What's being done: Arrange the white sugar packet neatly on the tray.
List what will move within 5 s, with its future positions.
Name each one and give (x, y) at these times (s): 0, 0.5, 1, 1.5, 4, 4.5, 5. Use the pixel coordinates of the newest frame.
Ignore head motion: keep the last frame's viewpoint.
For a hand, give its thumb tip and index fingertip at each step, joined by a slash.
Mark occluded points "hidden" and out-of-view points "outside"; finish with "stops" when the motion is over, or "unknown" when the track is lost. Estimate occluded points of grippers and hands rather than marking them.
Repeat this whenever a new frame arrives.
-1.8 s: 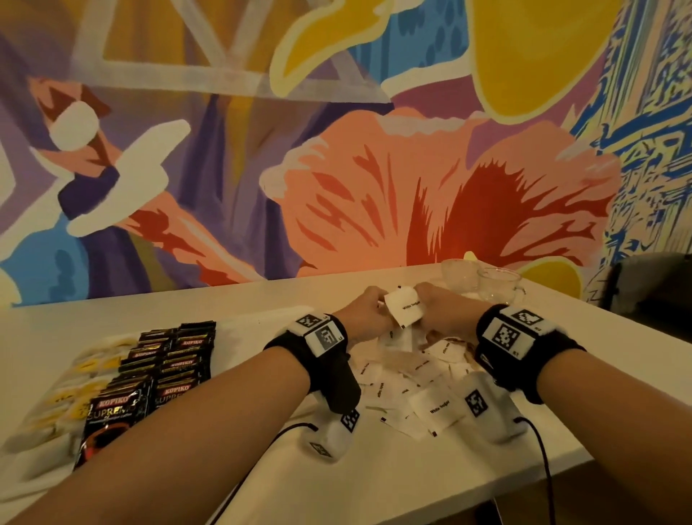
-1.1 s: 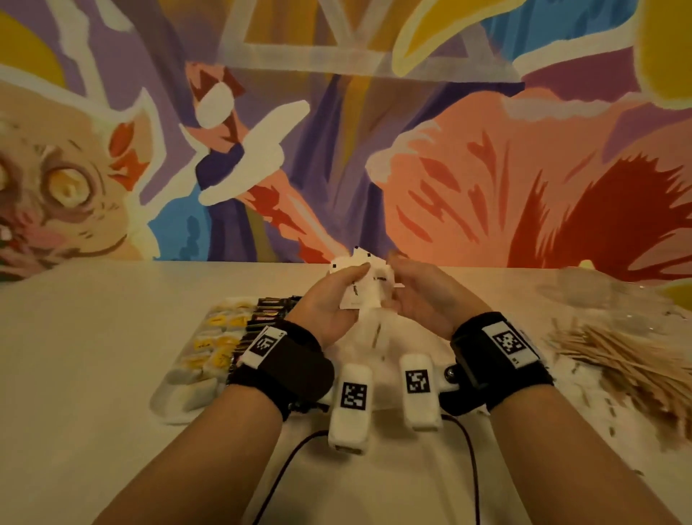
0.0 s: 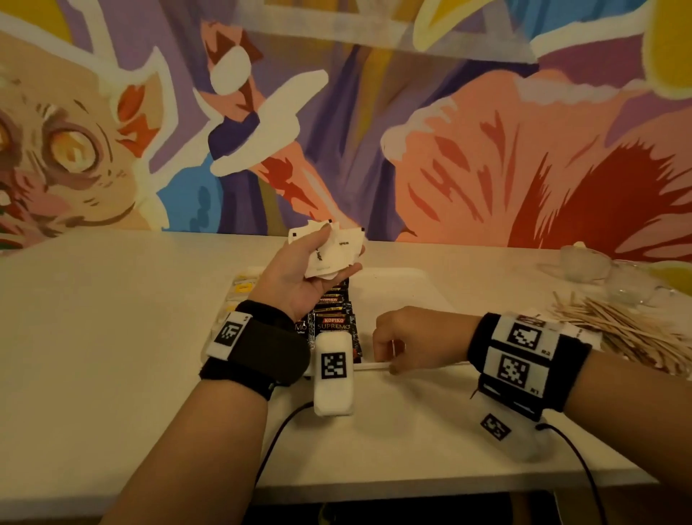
bunch of white sugar packets: (330, 249) (340, 250) (327, 249) (307, 244) (314, 258) stops
white sugar packet: (400, 356) (399, 368) (394, 362) (358, 288) stops
white sugar packet: hidden hidden hidden hidden (377, 256) (376, 273) (383, 288)
left hand: (332, 231)/(336, 226) (326, 223)/(354, 234) (327, 227)/(341, 232) (307, 228)/(315, 225) (314, 240)/(323, 241) (312, 239)/(323, 242) (314, 234)/(325, 238)
right hand: (382, 368)/(373, 359) (388, 352)/(369, 361) (398, 382)/(396, 361) (382, 271)/(396, 276) (379, 262)/(381, 242) (384, 277)/(385, 269) (391, 276)/(394, 266)

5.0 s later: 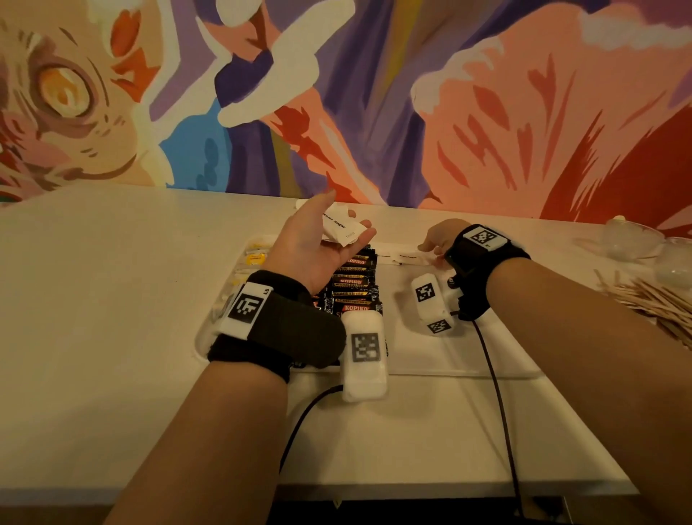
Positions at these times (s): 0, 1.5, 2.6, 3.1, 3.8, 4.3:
bunch of white sugar packets: (337, 222) (336, 210) (350, 220) (346, 222) (356, 224) (352, 230)
white sugar packet: hidden hidden (405, 179) (416, 244) (419, 263) (419, 263)
left hand: (341, 193)/(352, 199) (349, 208)/(351, 200) (356, 204)/(363, 196) (349, 208)/(353, 205) (354, 214)/(362, 206) (356, 220)/(357, 209)
right hand: (420, 246)/(426, 235) (394, 240)/(401, 245) (402, 183)/(393, 169) (423, 238)/(419, 235) (395, 204)/(392, 212) (405, 216)/(403, 209)

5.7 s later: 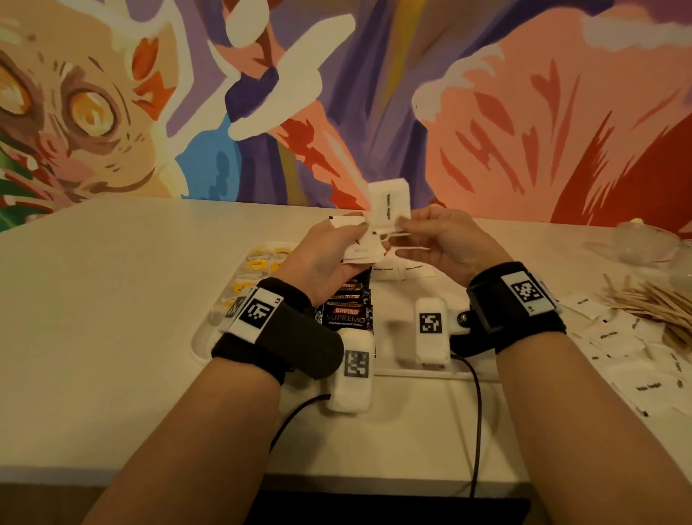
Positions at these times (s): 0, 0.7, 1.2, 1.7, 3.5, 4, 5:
bunch of white sugar packets: (359, 240) (356, 226) (363, 227) (347, 232) hidden hidden hidden
bunch of white sugar packets: (634, 366) (634, 366) (634, 366) (634, 366) (634, 366) (623, 363) (605, 359)
white sugar packet: (389, 203) (416, 273) (416, 273) hidden hidden hidden hidden
white sugar packet: hidden hidden hidden (398, 271) (386, 279) stops
left hand: (367, 226)/(373, 215) (362, 229)/(362, 219) (373, 223)/(364, 215) (344, 232)/(338, 214) (358, 229)/(362, 226) (401, 218)/(407, 221) (587, 374)/(538, 304)
right hand: (396, 223)/(399, 221) (440, 242)/(438, 242) (379, 240)/(373, 226) (413, 267)/(405, 257) (432, 275)/(435, 270) (495, 207)/(486, 208) (643, 372)/(656, 361)

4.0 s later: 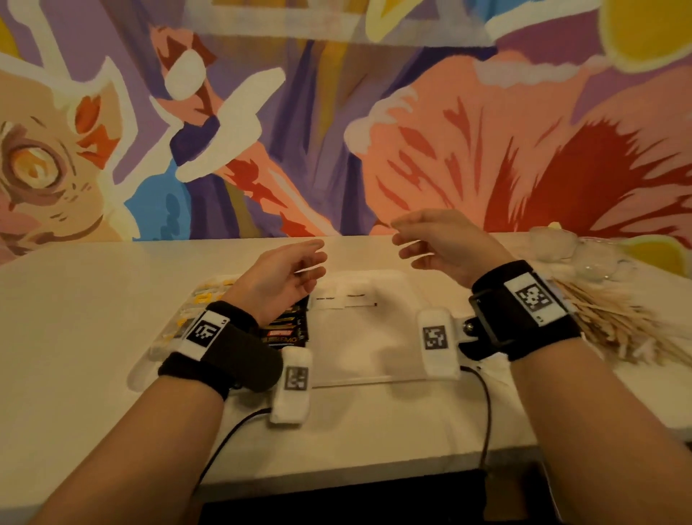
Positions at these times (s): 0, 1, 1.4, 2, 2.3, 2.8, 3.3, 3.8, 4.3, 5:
bunch of white sugar packets: (518, 347) (505, 345) (499, 356) (487, 344) (491, 291) (332, 233) (294, 254) (285, 265) (260, 261) (267, 260)
white sugar packet: hidden hidden hidden hidden hidden hidden hidden (307, 280) (349, 268) (317, 308)
left hand: (320, 242)/(328, 244) (489, 360)/(456, 305) (473, 357)/(464, 335) (480, 369)/(462, 328) (484, 312)/(469, 293) (338, 208)/(348, 196) (298, 239)/(316, 238) (303, 260)/(309, 251) (267, 246)/(274, 241) (281, 261)/(281, 251)
right hand: (395, 227)/(391, 227) (533, 352)/(548, 342) (494, 346)/(504, 343) (479, 353)/(479, 351) (481, 292)/(485, 291) (336, 234)/(328, 226) (306, 248)/(318, 229) (311, 259)/(321, 256) (364, 271)/(362, 258) (331, 259)/(335, 266)

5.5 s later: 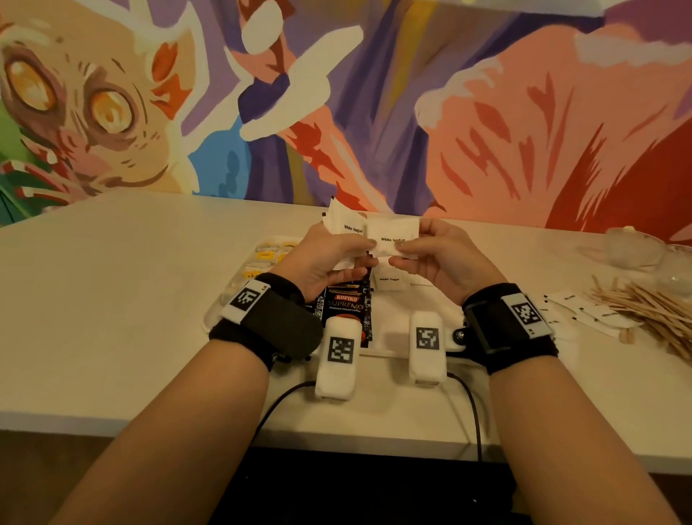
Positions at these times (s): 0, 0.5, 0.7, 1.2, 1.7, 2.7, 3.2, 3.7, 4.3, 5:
bunch of white sugar packets: (346, 227) (356, 241) (360, 239) (350, 230) (350, 232) (352, 242) (351, 237) (360, 242) (367, 238) (349, 243)
white sugar packet: (393, 236) (421, 275) (421, 281) (421, 281) hidden hidden hidden hidden hidden hidden
white sugar packet: hidden hidden hidden (388, 240) (394, 280) (391, 286) stops
white sugar packet: hidden hidden hidden hidden hidden (393, 235) (396, 247) (429, 284) hidden hidden
left hand: (375, 242)/(373, 227) (360, 237)/(368, 231) (367, 239)/(364, 229) (377, 239)/(378, 229) (350, 224)/(345, 221) (383, 238)/(378, 224) (377, 226)/(378, 219) (360, 238)/(370, 229) (380, 242)/(379, 224) (382, 239)/(376, 230)
right hand: (395, 246)/(397, 229) (436, 271)/(429, 268) (437, 264)/(444, 260) (397, 240)/(403, 238) (411, 281)/(403, 272) (383, 255)/(386, 224) (399, 253)/(400, 228) (436, 286)/(434, 278) (385, 245)/(381, 240) (386, 245)/(386, 244)

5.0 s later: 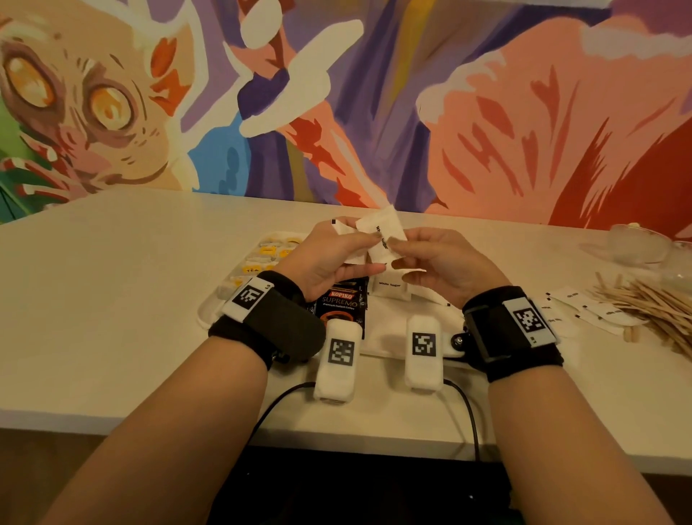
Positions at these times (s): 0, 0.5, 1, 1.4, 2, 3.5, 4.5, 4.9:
bunch of white sugar packets: (578, 310) (578, 310) (578, 310) (578, 310) (578, 310) (578, 310) (566, 323) (573, 326)
white sugar packet: (383, 234) (396, 285) (392, 292) (392, 292) (392, 292) hidden hidden hidden
white sugar packet: hidden hidden (363, 249) (388, 239) (425, 265) hidden hidden hidden
left hand: (381, 236)/(375, 227) (352, 221)/(364, 222) (349, 187)/(402, 234) (378, 237)/(379, 227) (382, 243)/(389, 238) (552, 344)/(550, 297) (541, 352)/(530, 319) (544, 347)/(522, 322)
right hand: (386, 241)/(385, 241) (400, 277)/(400, 263) (362, 242)/(355, 219) (399, 246)/(399, 227) (437, 268)/(440, 246) (608, 303)/(570, 293) (543, 345)/(532, 319) (557, 357)/(545, 324)

